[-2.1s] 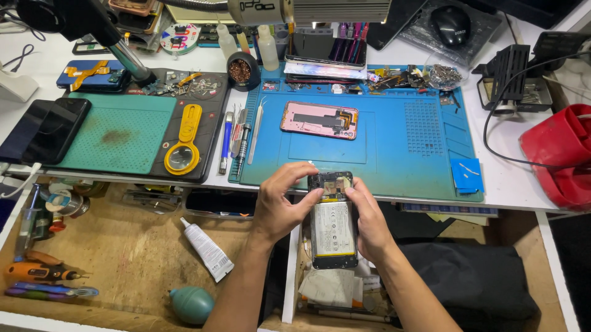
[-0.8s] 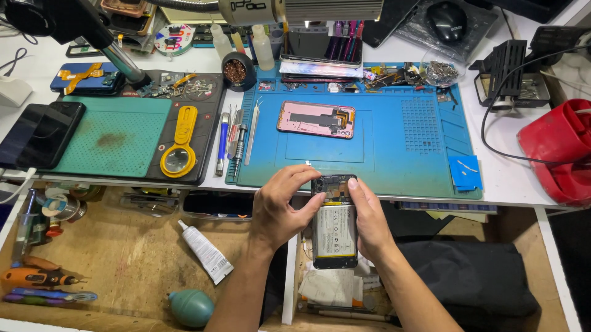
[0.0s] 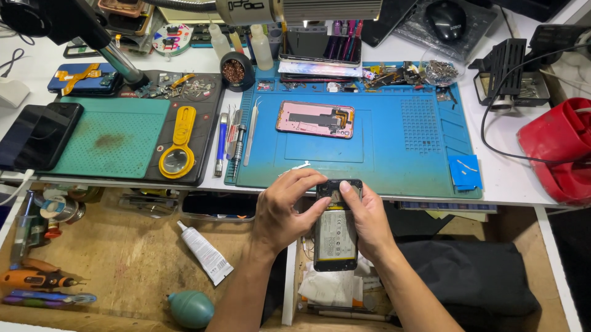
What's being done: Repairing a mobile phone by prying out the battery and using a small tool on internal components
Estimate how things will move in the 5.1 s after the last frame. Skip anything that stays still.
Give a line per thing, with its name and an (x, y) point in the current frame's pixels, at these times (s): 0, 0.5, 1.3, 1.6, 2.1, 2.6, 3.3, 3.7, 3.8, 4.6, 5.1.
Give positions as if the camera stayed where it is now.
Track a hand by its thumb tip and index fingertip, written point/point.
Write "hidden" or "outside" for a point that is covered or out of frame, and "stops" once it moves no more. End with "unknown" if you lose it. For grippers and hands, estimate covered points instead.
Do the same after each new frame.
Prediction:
opened black phone with exposed battery: (337, 226) (338, 225) (328, 231) (327, 232) (324, 236) (326, 240) (334, 234) (334, 235) (334, 236) (344, 244) (346, 244)
left hand: (328, 196)/(327, 180) (308, 182)/(310, 166) (321, 192)/(326, 188) (318, 191)/(325, 190) (316, 191)/(324, 191) (313, 186)/(322, 178) (317, 195)/(322, 186) (317, 193)/(322, 187) (317, 192)/(322, 188) (317, 192)/(322, 194) (323, 203)/(328, 195)
right hand: (337, 179)/(334, 188) (339, 179)/(335, 189) (319, 195)/(319, 206) (324, 197)/(321, 204) (335, 192)/(320, 206) (326, 195)/(323, 202) (338, 189)/(338, 194) (337, 190)/(337, 195) (337, 189)/(337, 194) (336, 185)/(335, 199) (343, 188)/(341, 201)

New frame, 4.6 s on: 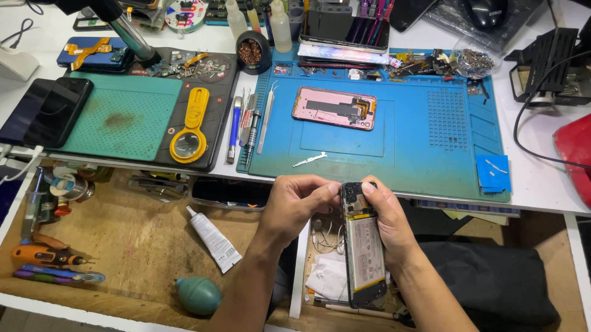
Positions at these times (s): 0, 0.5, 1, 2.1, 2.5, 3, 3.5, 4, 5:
opened black phone with exposed battery: (364, 244) (366, 244) (365, 245) (361, 243) (357, 234) (355, 232) stops
left hand: (338, 187)/(342, 189) (344, 199)/(349, 191) (350, 219)/(356, 201) (345, 219)/(356, 194) (321, 177)/(330, 166) (339, 191)/(342, 181) (341, 193)/(344, 180) stops
right hand: (359, 181)/(357, 195) (366, 185)/(362, 197) (377, 191)/(370, 200) (373, 190)/(368, 197) (367, 186)/(364, 192) (359, 193)/(359, 196) (362, 188)/(361, 193) (361, 189)/(361, 194) (349, 198)/(360, 194)

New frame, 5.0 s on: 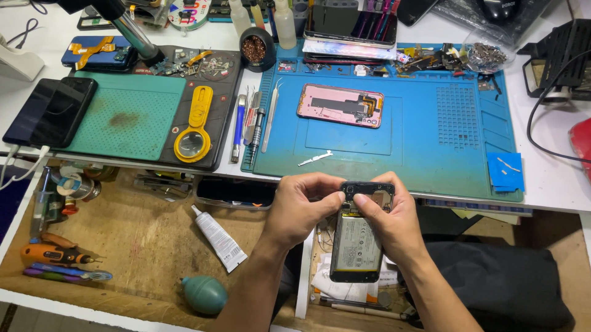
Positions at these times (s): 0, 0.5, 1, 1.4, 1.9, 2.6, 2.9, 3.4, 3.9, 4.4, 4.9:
right hand: (355, 198)/(366, 193) (359, 200)/(361, 190) (353, 198)/(363, 190) (356, 194)/(363, 191) (353, 195)/(364, 196) (349, 197)/(359, 198) (358, 194)/(363, 197) (353, 202)/(361, 202) (369, 182)/(371, 189) (367, 186)/(371, 192) (367, 188)/(370, 193)

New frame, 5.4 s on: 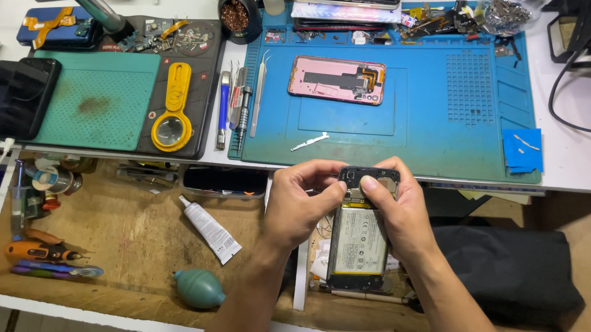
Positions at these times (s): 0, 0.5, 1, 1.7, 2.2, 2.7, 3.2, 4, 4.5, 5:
opened black phone with exposed battery: (361, 230) (358, 225) (357, 222) (356, 223) (360, 225) (360, 231) (360, 233) (362, 239) (365, 243) (360, 238)
left hand: (344, 186)/(346, 170) (344, 190)/(349, 171) (344, 194)/(349, 173) (346, 189)/(350, 171) (349, 194)/(354, 176) (341, 185)/(347, 179) (343, 186)/(345, 182) (337, 188)/(348, 182) (337, 191)/(350, 185) (341, 198)/(349, 203)
right hand: (364, 180)/(368, 181) (355, 198)/(371, 176) (356, 200)/(374, 178) (356, 187)/(368, 179) (369, 181)/(372, 186) (363, 182)/(365, 190) (357, 184)/(364, 193) (363, 178)/(364, 191) (366, 182)/(368, 194) (370, 197)/(374, 199)

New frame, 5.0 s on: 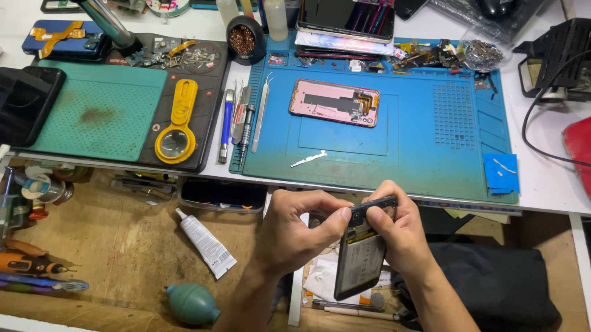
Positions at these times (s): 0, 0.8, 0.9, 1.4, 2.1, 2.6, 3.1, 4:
opened black phone with exposed battery: (362, 249) (359, 242) (360, 242) (360, 251) (403, 217) (452, 214) (459, 215) (409, 221)
pink phone back cover: (334, 103) (334, 103) (334, 103) (334, 103) (334, 103) (337, 105) (349, 108) (397, 146)
black and silver precision screwdriver: (246, 130) (246, 130) (246, 130) (246, 130) (246, 130) (246, 130) (246, 130) (246, 116)
left hand: (346, 210)/(353, 215) (336, 193)/(343, 191) (340, 194)/(346, 183) (367, 206)/(359, 203) (254, 165)/(267, 147) (312, 120)/(312, 117) (326, 120)/(321, 119) (247, 131)/(239, 123)
right hand: (371, 211)/(373, 213) (355, 204)/(355, 209) (347, 210)/(352, 213) (351, 212)/(351, 213) (427, 170)/(423, 179) (512, 177)/(501, 194) (520, 178)/(510, 193) (438, 172)/(439, 183)

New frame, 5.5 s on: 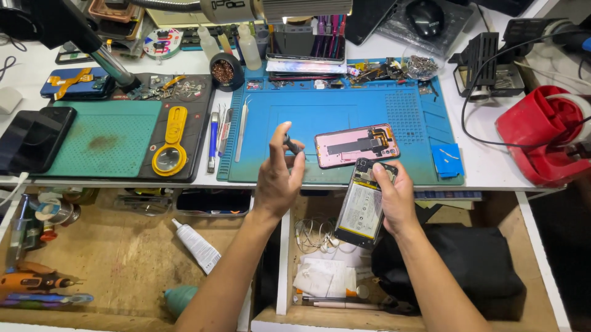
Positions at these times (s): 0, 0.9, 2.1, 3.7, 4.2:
black and silver precision screwdriver: (292, 146) (309, 146) (305, 142) hidden (303, 161)
left hand: (299, 156)/(287, 124) (318, 148)/(294, 129) (321, 143)/(296, 130) (307, 170)/(325, 158) (303, 174)/(313, 161)

